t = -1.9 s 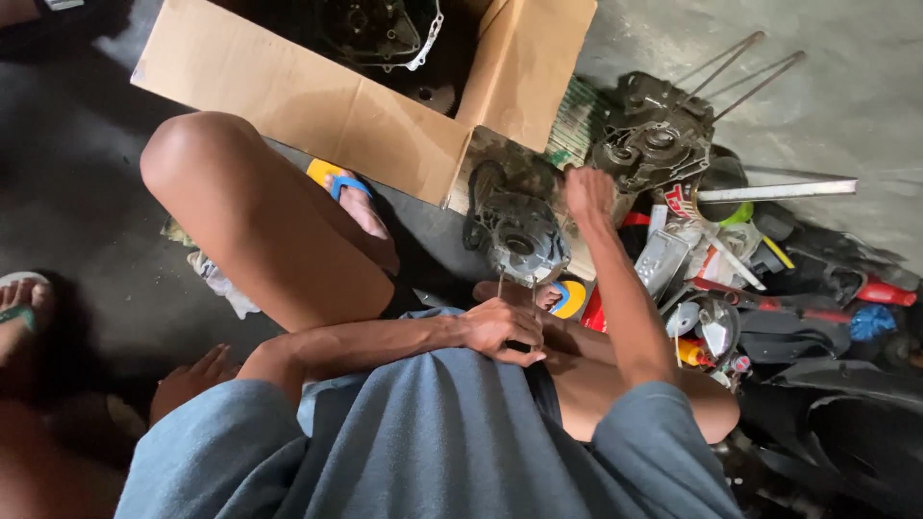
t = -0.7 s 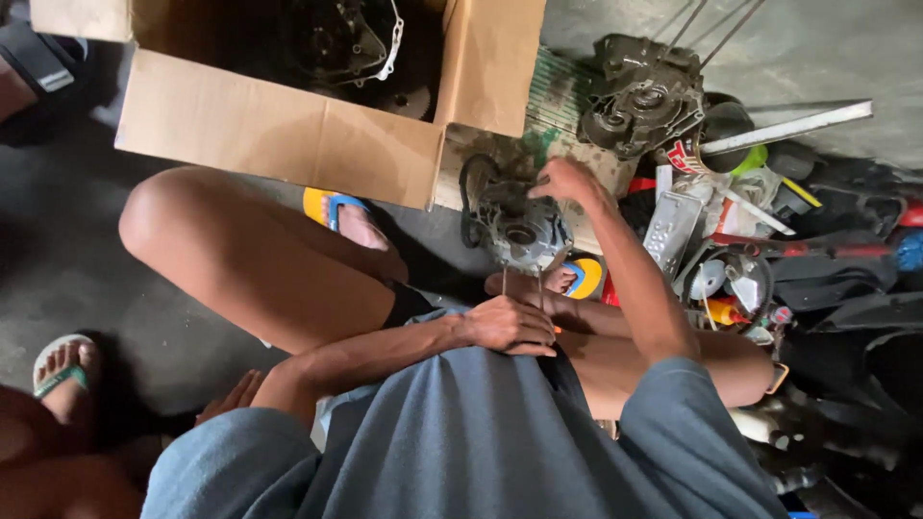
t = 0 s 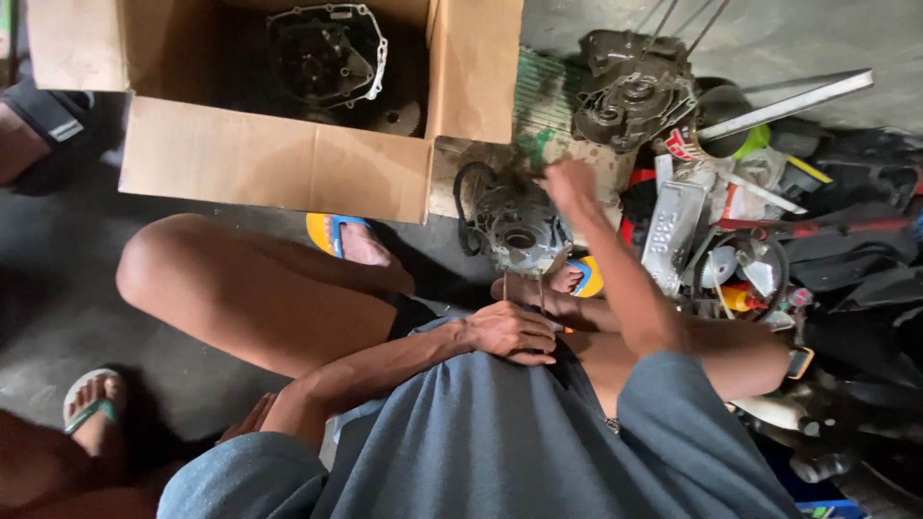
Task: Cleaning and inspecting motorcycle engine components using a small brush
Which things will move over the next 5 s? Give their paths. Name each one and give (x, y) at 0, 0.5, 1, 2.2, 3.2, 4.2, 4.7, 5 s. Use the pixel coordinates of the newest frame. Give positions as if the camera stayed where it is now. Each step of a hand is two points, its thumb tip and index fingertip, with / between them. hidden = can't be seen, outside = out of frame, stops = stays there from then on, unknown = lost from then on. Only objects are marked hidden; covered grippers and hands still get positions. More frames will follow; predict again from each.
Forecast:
small cleaning brush: (531, 177) (552, 156) (551, 147) (571, 136) (549, 171) (515, 185) (516, 180) (528, 159)
right hand: (545, 190)/(557, 193) (554, 158)/(572, 173) (558, 154)/(571, 164) (580, 139)/(592, 148) (556, 169)/(568, 180) (520, 180)/(543, 175) (522, 176)/(545, 158) (529, 155)/(548, 165)

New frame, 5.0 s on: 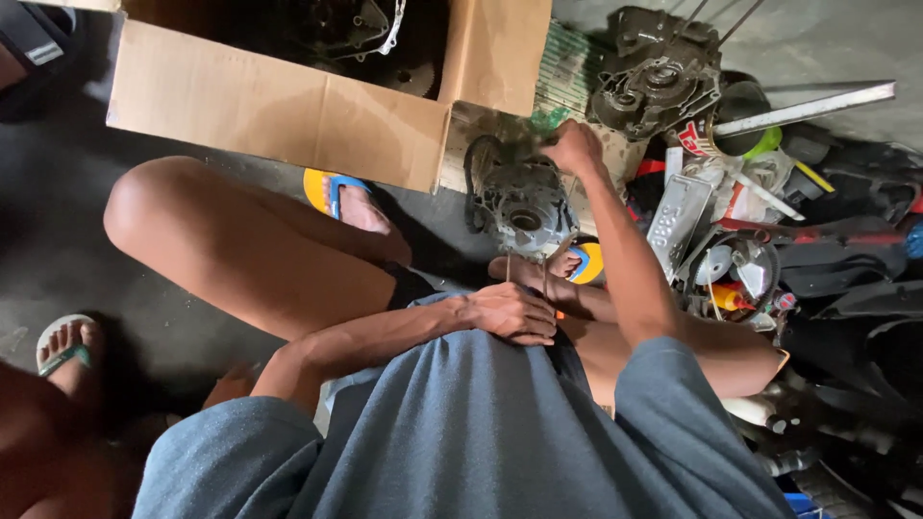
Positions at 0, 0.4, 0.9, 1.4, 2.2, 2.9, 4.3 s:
small cleaning brush: (544, 144) (540, 155) (533, 180) (546, 169) (556, 191) (554, 185) (567, 183)
right hand: (546, 140)/(564, 152) (549, 155)/(564, 145) (542, 174)/(554, 173) (558, 180)/(576, 175) (566, 192)/(579, 186) (560, 215)/(570, 198) (573, 184)/(586, 177)

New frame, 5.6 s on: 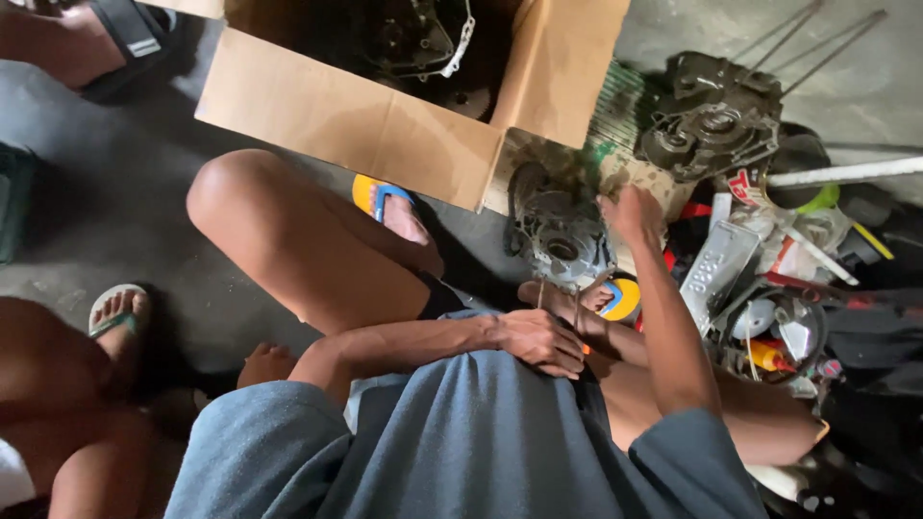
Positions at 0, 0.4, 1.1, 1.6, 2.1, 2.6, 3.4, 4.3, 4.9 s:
small cleaning brush: (600, 206) (597, 215) (571, 201) (584, 207) (556, 206) (570, 213) (559, 205) (554, 204) (569, 195)
right hand: (606, 195)/(629, 214) (606, 204)/(625, 221) (584, 197)/(595, 206) (589, 207)/(602, 213) (565, 207)/(577, 214) (584, 209)/(583, 219) (564, 215)/(575, 207) (561, 204)/(569, 205) (578, 198)/(594, 213)

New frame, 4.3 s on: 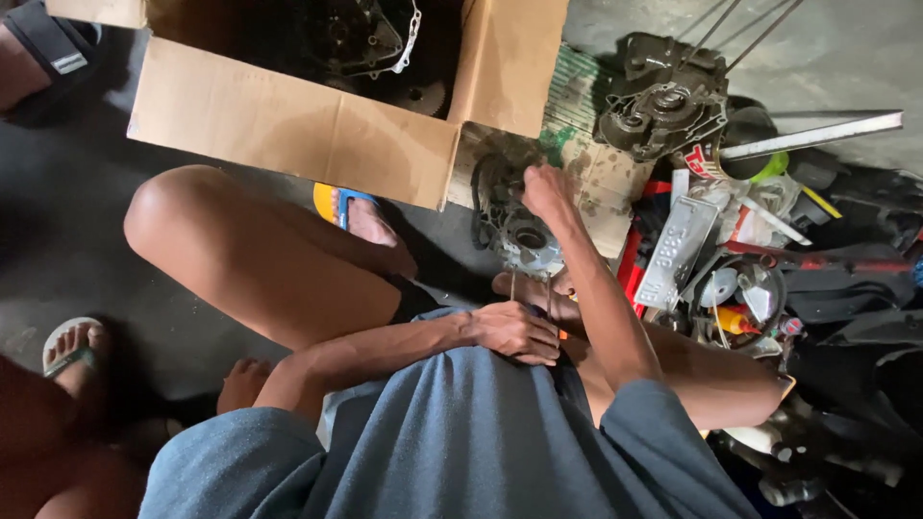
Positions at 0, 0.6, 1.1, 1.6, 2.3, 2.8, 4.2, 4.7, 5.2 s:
small cleaning brush: (521, 189) (535, 179) (542, 174) (577, 176) (554, 215) (543, 180) (524, 183) (537, 176) (540, 166)
right hand: (528, 189)/(535, 189) (544, 182)/(561, 195) (547, 172)/(571, 168) (594, 172)/(604, 186) (561, 210)/(579, 217) (549, 177)/(584, 182) (529, 184)/(549, 188) (542, 178)/(553, 176) (539, 168)/(561, 167)

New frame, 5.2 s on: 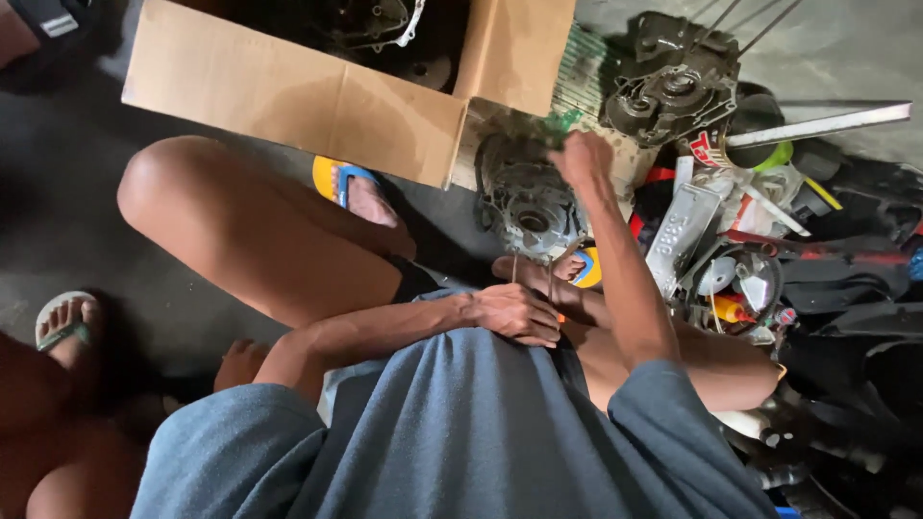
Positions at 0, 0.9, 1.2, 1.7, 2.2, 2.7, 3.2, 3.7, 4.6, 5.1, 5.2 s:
small cleaning brush: (549, 156) (556, 165) (560, 172) (577, 170) (581, 141) (601, 173) (597, 230) (580, 215) (580, 220) (572, 206) (577, 210)
right hand: (549, 158)/(572, 158) (558, 162)/(573, 163) (568, 169)/(579, 173) (586, 161)/(596, 173) (592, 142)/(599, 159) (612, 176)/(629, 180) (608, 231)/(623, 223) (586, 222)/(607, 219) (585, 220)/(608, 225) (581, 201)/(599, 212) (581, 217)/(594, 220)

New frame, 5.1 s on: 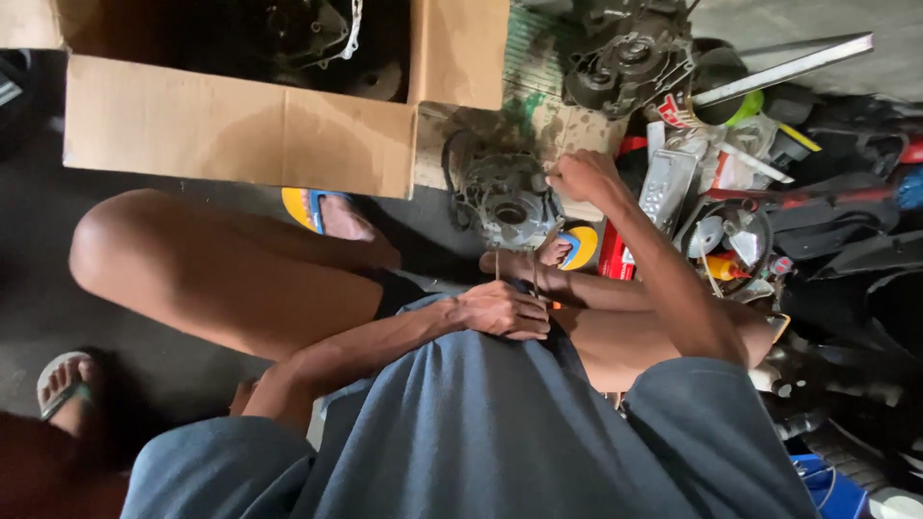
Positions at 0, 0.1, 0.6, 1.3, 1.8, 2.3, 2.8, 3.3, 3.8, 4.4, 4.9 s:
small cleaning brush: (544, 182) (550, 185) (552, 176) (557, 190) (552, 179) (574, 175) (570, 166) (577, 158) (565, 146) (552, 145) (547, 154)
right hand: (552, 176)/(571, 184) (556, 192)/(570, 192) (558, 178)/(567, 180) (563, 194)/(578, 191) (560, 179)/(575, 181) (588, 180)/(603, 175) (584, 168)/(594, 169) (582, 168)/(597, 174) (573, 156)/(582, 154) (561, 152)/(578, 147) (564, 150)/(575, 159)

